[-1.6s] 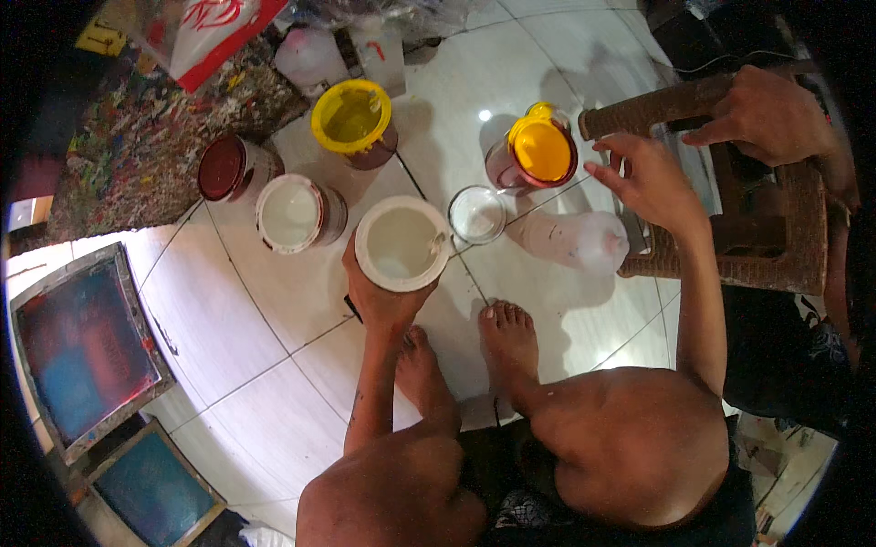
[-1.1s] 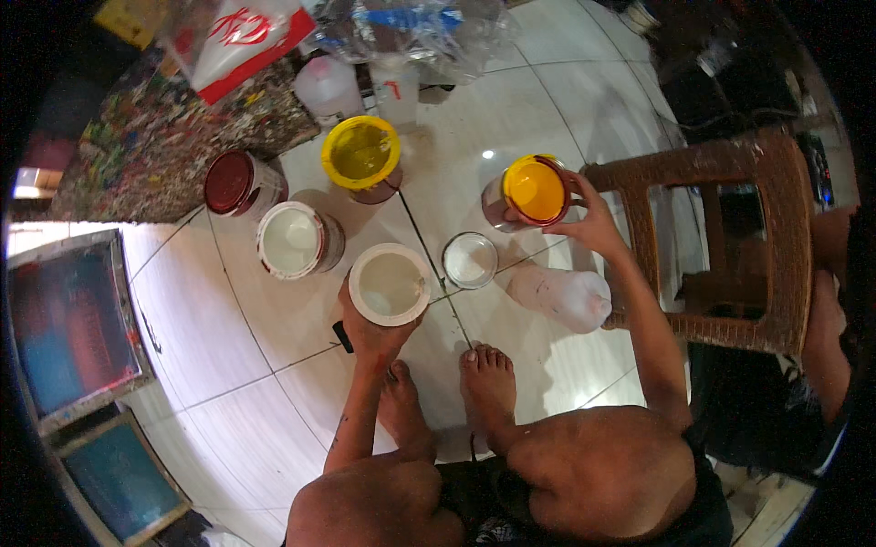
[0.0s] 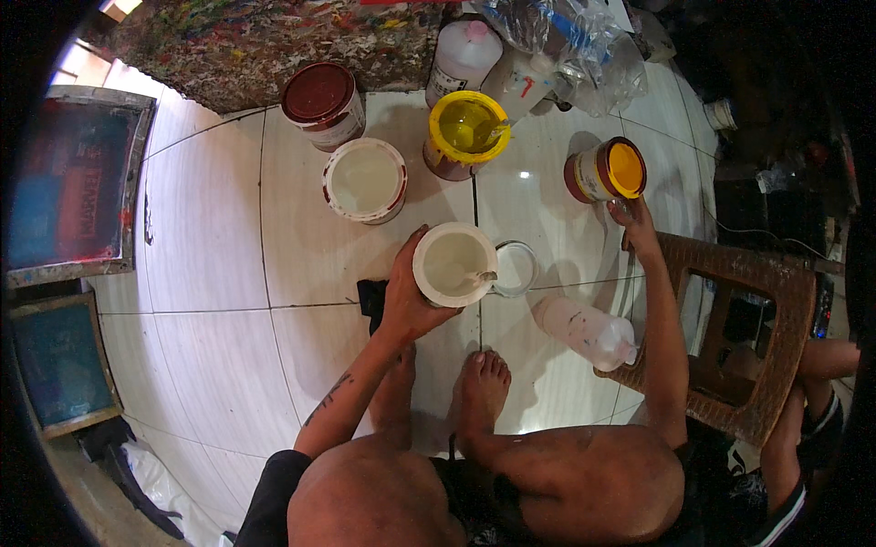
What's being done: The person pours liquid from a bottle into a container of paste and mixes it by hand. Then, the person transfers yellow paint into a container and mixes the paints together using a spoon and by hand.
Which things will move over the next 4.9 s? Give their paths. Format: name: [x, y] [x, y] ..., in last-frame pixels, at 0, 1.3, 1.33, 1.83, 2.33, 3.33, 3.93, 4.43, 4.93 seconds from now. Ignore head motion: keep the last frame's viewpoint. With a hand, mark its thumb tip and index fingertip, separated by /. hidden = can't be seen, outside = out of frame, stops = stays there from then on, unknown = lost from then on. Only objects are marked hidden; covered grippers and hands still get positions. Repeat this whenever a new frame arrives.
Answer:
white plastic tub of paste: [454, 265] [451, 234] [452, 233] [451, 240] stops
large yellow-rimmed paint can: [465, 135] [530, 147] [539, 152] [539, 185] [603, 170] [561, 180] [564, 186] stops
yellow paint-coated spoon: [493, 131] hidden hidden [561, 213] [604, 192] [589, 195] [590, 200] stops
left hand: [462, 300]/[425, 229] [450, 276]/[421, 202] [443, 277]/[415, 200] [517, 235]/[533, 108] [560, 202]/[621, 135] [546, 220]/[549, 143] [551, 230]/[550, 156] stops
right hand: [616, 200]/[624, 185] [481, 187]/[581, 129] [487, 193]/[589, 131] [576, 256]/[610, 215] [609, 242]/[613, 224] [634, 226]/[621, 220] stops

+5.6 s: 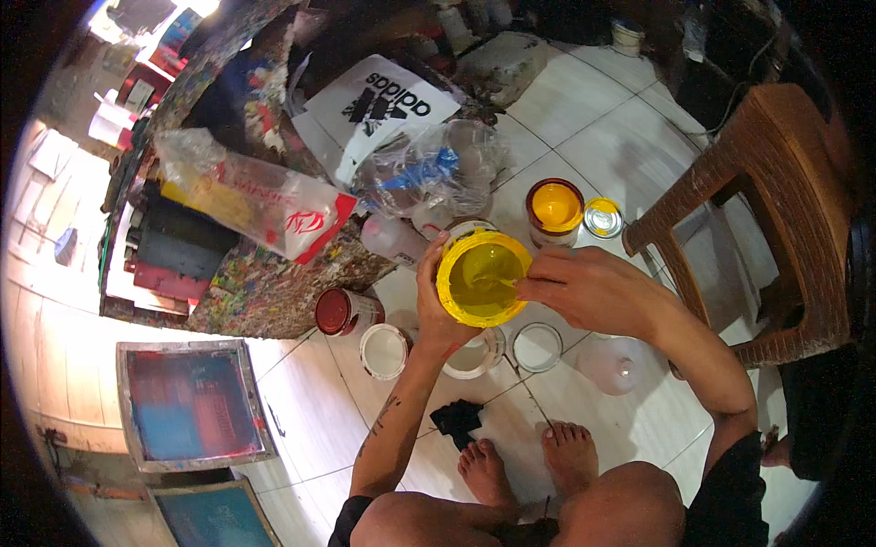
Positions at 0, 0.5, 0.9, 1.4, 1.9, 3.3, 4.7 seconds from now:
large yellow-rimmed paint can: [482, 273] [445, 288] [441, 291] [445, 292] [450, 292] [437, 292] [440, 286]
yellow paint-coated spoon: [502, 282] [465, 292] [468, 317] [469, 304] [465, 298] [471, 320] [459, 299]
left hand: [504, 306]/[441, 245] [474, 317]/[394, 267] [472, 321]/[388, 272] [479, 320]/[392, 278] [482, 317]/[397, 278] [468, 309]/[387, 292] [476, 301]/[385, 274]
right hand: [551, 305]/[528, 294] [517, 329]/[493, 313] [517, 351]/[493, 332] [514, 355]/[485, 328] [513, 342]/[492, 319] [502, 349]/[479, 322] [521, 297]/[507, 297]

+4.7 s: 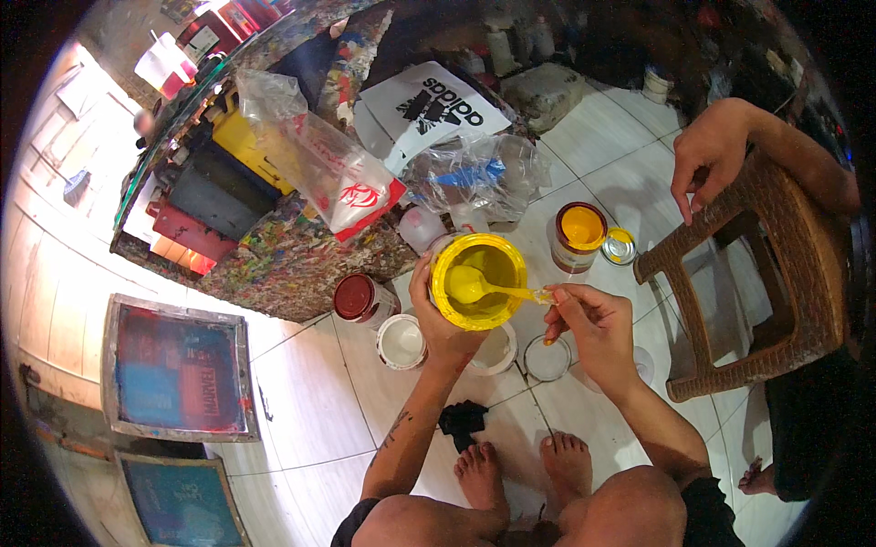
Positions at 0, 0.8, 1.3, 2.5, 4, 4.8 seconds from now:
large yellow-rimmed paint can: [476, 280] [470, 276] [478, 281] [477, 291] [465, 294] [454, 298]
yellow paint-coated spoon: [501, 290] [505, 274] [508, 277] [504, 291] [489, 306] [487, 309]
left hand: [505, 301]/[429, 260] [515, 300]/[437, 260] [510, 306]/[437, 263] [501, 311]/[429, 276] [489, 318]/[423, 290] [479, 320]/[419, 289]
right hand: [559, 294]/[543, 295] [573, 283]/[558, 276] [562, 300]/[552, 281] [541, 340]/[521, 310] [522, 348]/[509, 320] [514, 341]/[506, 321]

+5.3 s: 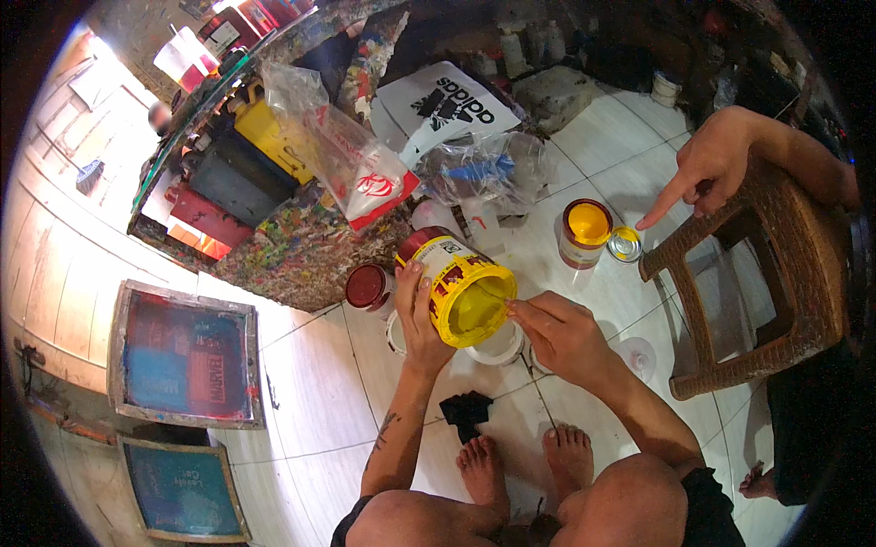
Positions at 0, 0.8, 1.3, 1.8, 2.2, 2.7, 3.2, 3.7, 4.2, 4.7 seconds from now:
large yellow-rimmed paint can: [458, 287] [440, 286] [446, 289] [443, 291] [443, 291] [446, 292] [444, 295] stops
yellow paint-coated spoon: [494, 295] [488, 308] [499, 307] [501, 299] [498, 306] [499, 303] [507, 313] [508, 313] [508, 311] [499, 305]
left hand: [480, 309]/[426, 278] [441, 303]/[429, 291] [447, 309]/[444, 296] [444, 310]/[440, 295] [441, 310]/[444, 295] [444, 310]/[447, 294] [443, 317]/[450, 301] [447, 320]/[456, 301] unknown
right hand: [519, 325]/[510, 306] [517, 332]/[503, 312] [522, 329]/[510, 309] [520, 324]/[508, 302] [520, 330]/[508, 313] [518, 324]/[508, 307] [532, 335]/[519, 319] [536, 337]/[520, 321] [533, 333]/[520, 318] [522, 327]/[515, 303]

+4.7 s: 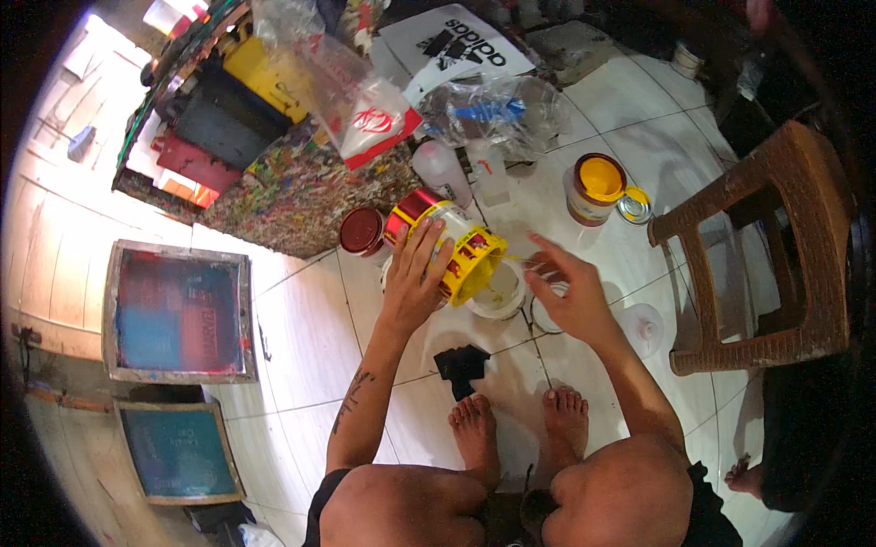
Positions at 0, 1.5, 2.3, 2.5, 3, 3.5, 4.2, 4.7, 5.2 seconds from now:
large yellow-rimmed paint can: [446, 246] [448, 232] [457, 227] [458, 218] [455, 213] [466, 252] stops
yellow paint-coated spoon: [504, 256] [495, 259] [498, 247] [492, 238] [492, 230] [495, 273] [506, 267] [525, 273] [525, 284]
clear plastic spoon: hidden [526, 285] [530, 278] [487, 274] [426, 294] hidden hidden hidden hidden
left hand: [447, 266]/[452, 241] [458, 252]/[442, 210] [465, 244]/[437, 193] [465, 238]/[436, 185] [458, 231]/[427, 174] [469, 271]/[451, 215] [471, 270]/[466, 239] [468, 264]/[478, 244] [466, 268]/[479, 247]
right hand: [528, 282]/[521, 255] [556, 272]/[558, 268] [572, 264]/[571, 263] [535, 267]/[532, 264] [436, 303]/[435, 292] [519, 286]/[515, 262] [519, 282]/[517, 273] [550, 311]/[541, 292] [558, 325]/[545, 304]

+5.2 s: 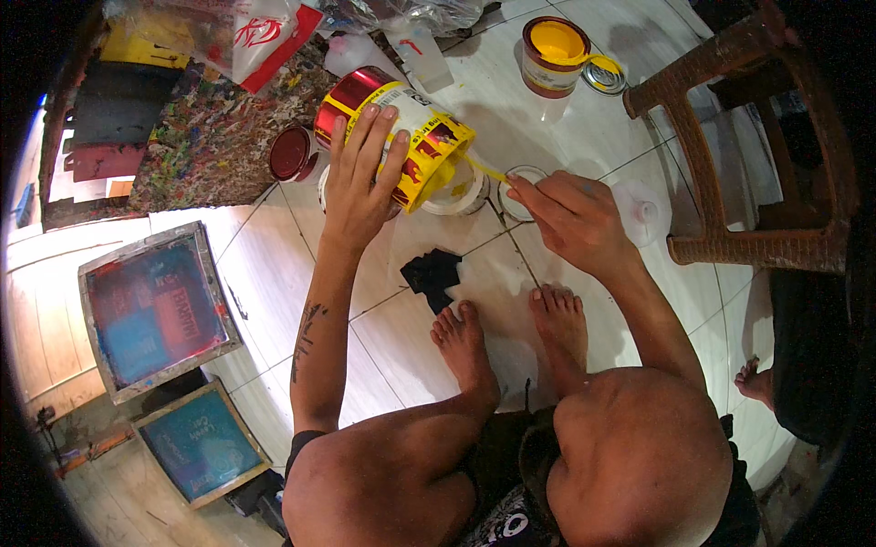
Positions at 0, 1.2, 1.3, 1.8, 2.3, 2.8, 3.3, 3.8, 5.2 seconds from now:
yellow paint-coated spoon: [479, 167] [462, 165] [462, 165] [463, 178] [455, 178] [443, 182] [453, 182] [466, 178] [451, 178]
right hand: [530, 212]/[508, 187] [506, 193]/[502, 187] [503, 188]/[501, 187] [534, 226]/[514, 200] [520, 225]/[490, 197] [503, 219]/[479, 196] [523, 229]/[505, 211] [538, 224]/[505, 197] [526, 221]/[492, 194]

